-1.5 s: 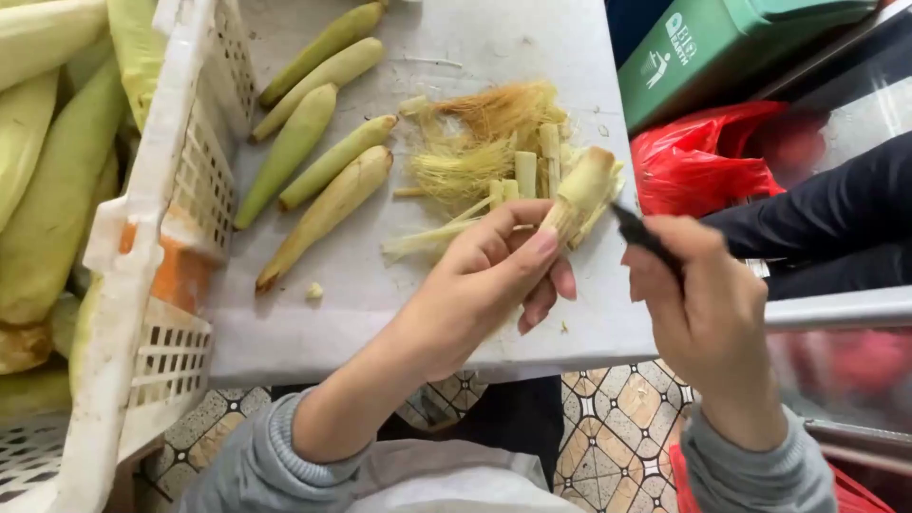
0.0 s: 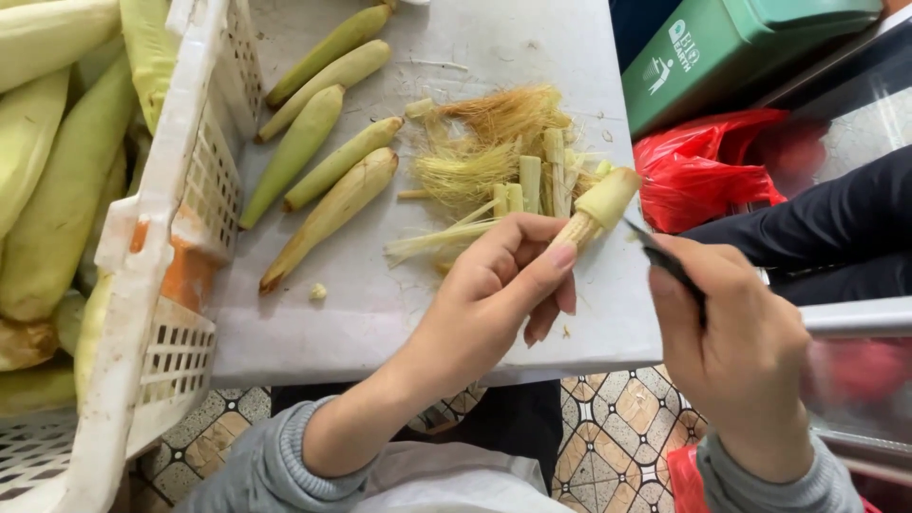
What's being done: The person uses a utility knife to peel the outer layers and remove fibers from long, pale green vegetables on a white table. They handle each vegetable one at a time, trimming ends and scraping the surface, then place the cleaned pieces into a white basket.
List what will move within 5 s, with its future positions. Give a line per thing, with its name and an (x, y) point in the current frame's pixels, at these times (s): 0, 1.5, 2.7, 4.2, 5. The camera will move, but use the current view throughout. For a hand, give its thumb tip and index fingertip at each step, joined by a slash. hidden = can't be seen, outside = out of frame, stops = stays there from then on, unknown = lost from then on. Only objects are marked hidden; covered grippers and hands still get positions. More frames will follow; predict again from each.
peeled baby corn cob: (584, 227) (603, 260) (516, 236) (495, 205) (508, 218)
black utility knife: (675, 271) (709, 253) (658, 188) (590, 283) (585, 264)
left hand: (563, 252)/(575, 247) (584, 296)/(593, 259) (512, 246)/(521, 227) (503, 220)/(474, 194) (517, 233)/(483, 213)
right hand: (661, 274)/(670, 241) (645, 254)/(639, 198) (605, 171)/(607, 133) (584, 269)/(561, 210) (551, 241)/(541, 238)

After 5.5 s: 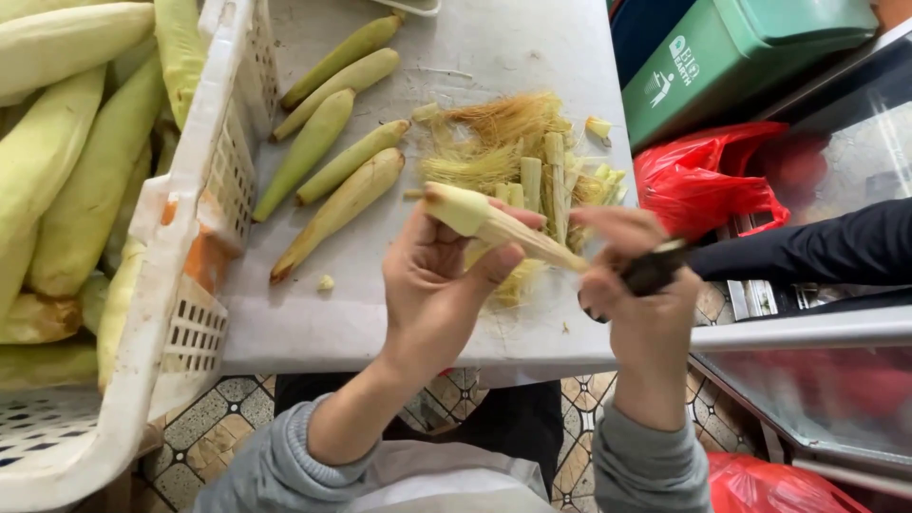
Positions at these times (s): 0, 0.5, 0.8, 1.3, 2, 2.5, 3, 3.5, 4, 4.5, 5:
peeled baby corn cob: (499, 225) (538, 262) (550, 230) (536, 201) (515, 176) (518, 192) (526, 204) (586, 217) (607, 242) (599, 232) (612, 220)
black utility knife: (641, 275) (598, 307) (629, 275) (590, 255) (595, 260) (598, 254) (589, 248) (644, 213) (674, 220) (663, 221) (674, 225)
left hand: (518, 255)/(492, 213) (537, 293)/(555, 228) (547, 258)/(579, 190) (533, 225)/(562, 153) (518, 201)/(533, 127) (518, 218)/(543, 140) (525, 226)/(549, 160) (570, 249)/(550, 228) (507, 253)/(510, 265) (548, 264)/(530, 277) (563, 280)/(544, 245)
right hand: (592, 278)/(581, 229) (543, 309)/(567, 319) (583, 267)/(579, 289) (547, 264)/(556, 280) (549, 282)/(551, 250) (560, 256)/(559, 270) (545, 247)/(559, 260) (603, 207)/(596, 191) (653, 218)/(634, 199) (634, 208)/(622, 197) (681, 182)/(651, 186)

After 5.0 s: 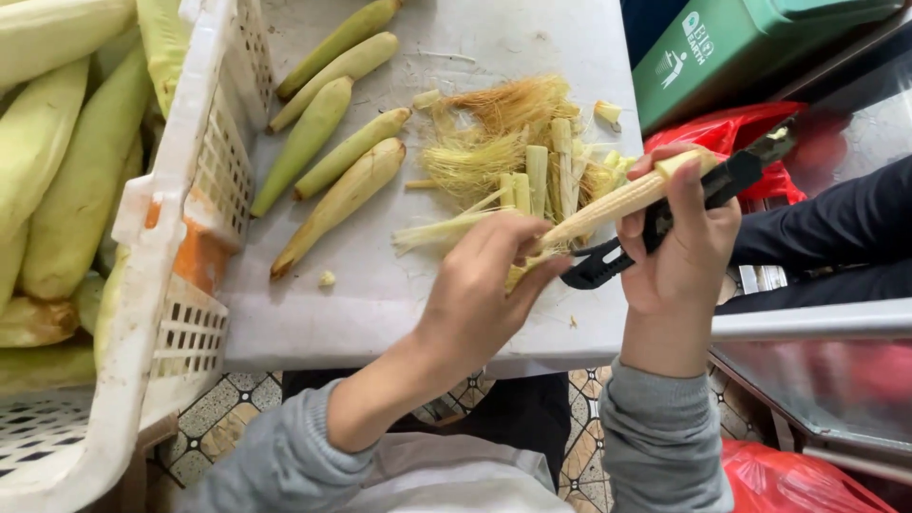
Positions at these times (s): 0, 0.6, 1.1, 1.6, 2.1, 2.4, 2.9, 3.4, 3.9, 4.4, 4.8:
peeled baby corn cob: (616, 204) (662, 209) (665, 213) (651, 230) (650, 234) (657, 235) (659, 237) (695, 193) (742, 178) (685, 204) (697, 209)
black utility knife: (681, 208) (722, 208) (741, 209) (731, 208) (750, 202) (763, 214) (786, 218) (803, 210) (849, 220) (845, 225) (858, 225)
left hand: (564, 267)/(544, 231) (526, 265)/(545, 249) (557, 258)/(539, 276) (582, 274)/(551, 286) (612, 289)/(571, 284) (572, 257)/(565, 269) (585, 259)/(558, 271) (555, 178)/(561, 141) (535, 202)/(537, 221) (599, 184)/(597, 205) (546, 159)/(565, 153)
right hand: (689, 162)/(658, 167) (755, 168)/(712, 163) (737, 178)/(701, 170) (713, 197)/(680, 182) (710, 204)/(667, 191) (725, 204)/(685, 189) (731, 208)/(684, 191) (768, 162)/(739, 161) (830, 134)/(806, 171) (744, 163)/(724, 175) (768, 170)/(739, 173)

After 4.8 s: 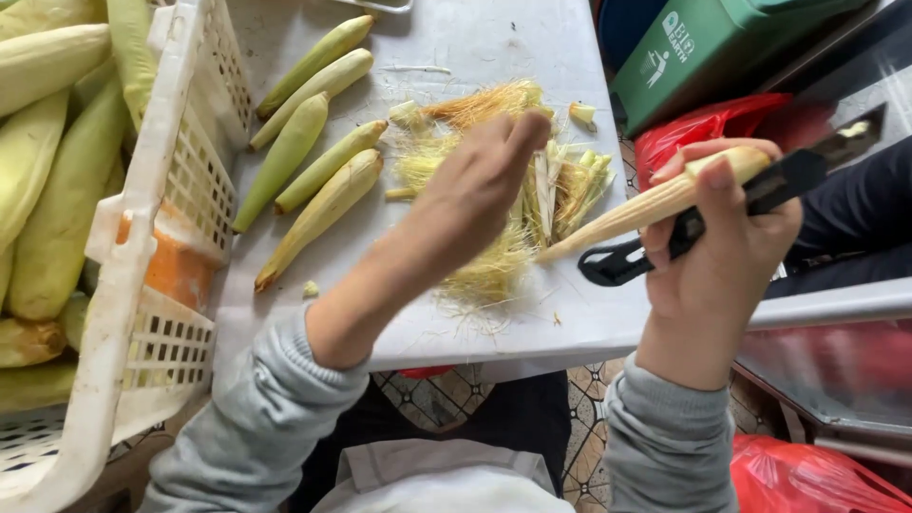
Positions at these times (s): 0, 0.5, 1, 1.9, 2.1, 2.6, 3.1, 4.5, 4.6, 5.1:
peeled baby corn cob: (656, 202) (665, 200) (618, 276) (482, 163) (475, 166) (473, 176) (462, 167) (450, 169) (456, 174) (447, 170)
black utility knife: (730, 204) (747, 201) (672, 210) (569, 256) (567, 270) stops
left hand: (518, 163)/(534, 156) (434, 28)/(563, 67) (459, 72)/(598, 136) (494, 176)/(479, 115) (487, 175)/(478, 116) (486, 195)/(474, 126) (477, 182)/(450, 126) (479, 182)/(427, 139) stops
right hand: (713, 161)/(694, 166) (719, 156)/(711, 159) (658, 233)/(616, 233) (545, 271)/(550, 220) (538, 226)/(540, 207) (499, 231)/(501, 258) (521, 172)/(510, 192) (504, 190)/(514, 182) (508, 182)/(517, 178) (494, 187)/(508, 172)

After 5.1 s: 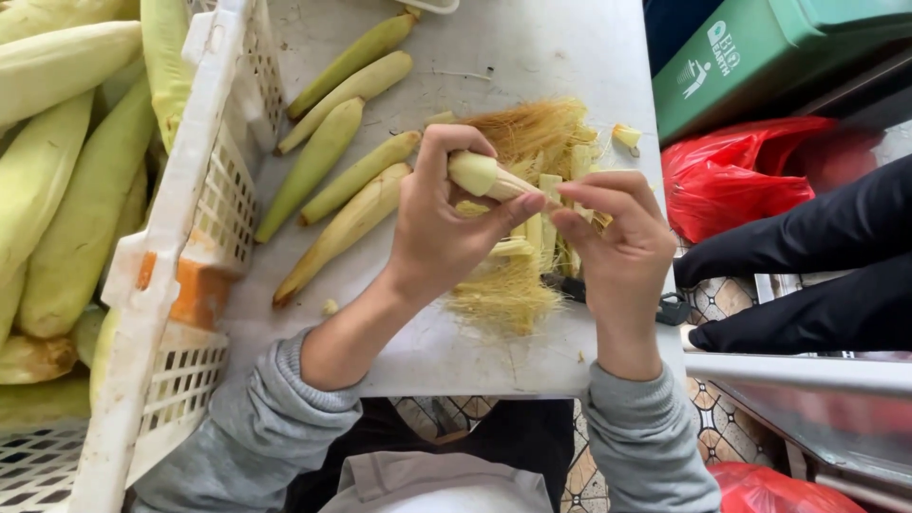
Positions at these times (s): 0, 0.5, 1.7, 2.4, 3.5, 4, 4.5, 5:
peeled baby corn cob: (502, 184) (506, 189) (502, 191) (510, 204) (501, 176) (505, 184) (512, 199) (508, 195)
left hand: (537, 201)/(486, 153) (541, 206)/(493, 158) (541, 217)/(501, 165) (540, 231)/(510, 180) (521, 184)/(465, 131) (530, 203)/(483, 147) (549, 226)/(513, 172) (542, 223)/(503, 168)
right hand: (549, 205)/(564, 190) (566, 191)/(572, 196) (549, 216)/(548, 210) (551, 216)/(551, 219) (602, 205)/(588, 211) (579, 205)/(579, 205) (549, 215)/(551, 206) (557, 216)/(563, 208)

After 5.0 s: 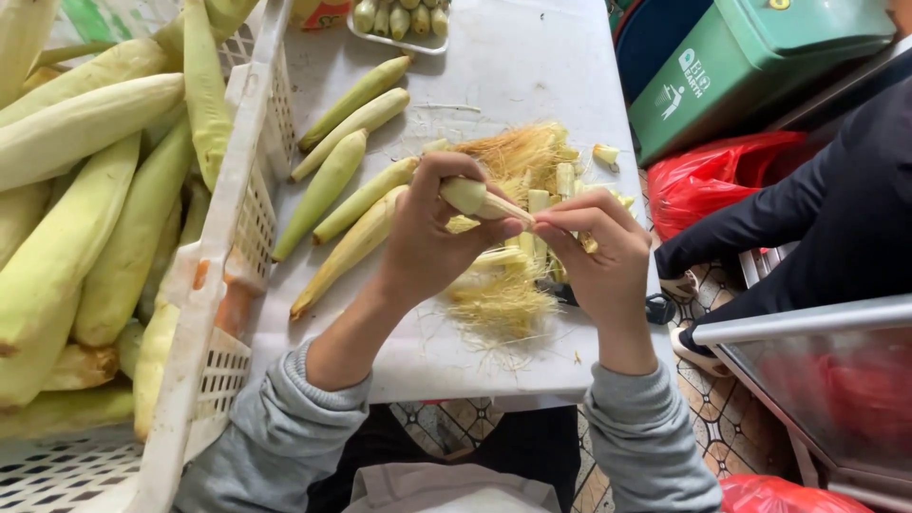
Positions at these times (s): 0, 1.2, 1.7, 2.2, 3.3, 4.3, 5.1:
peeled baby corn cob: (487, 204) (491, 202) (483, 198) (468, 194) (493, 212) (492, 221) (506, 241)
left hand: (519, 226)/(481, 179) (510, 216)/(462, 171) (507, 209)/(458, 172) (493, 192)/(446, 173) (510, 211)/(467, 184) (517, 230)/(476, 191) (528, 254)/(500, 218)
right hand: (533, 221)/(538, 214) (568, 208)/(567, 187) (540, 209)/(544, 212) (490, 225)/(518, 226) (513, 243)/(513, 237) (562, 249)/(568, 248) (567, 244)/(575, 251)

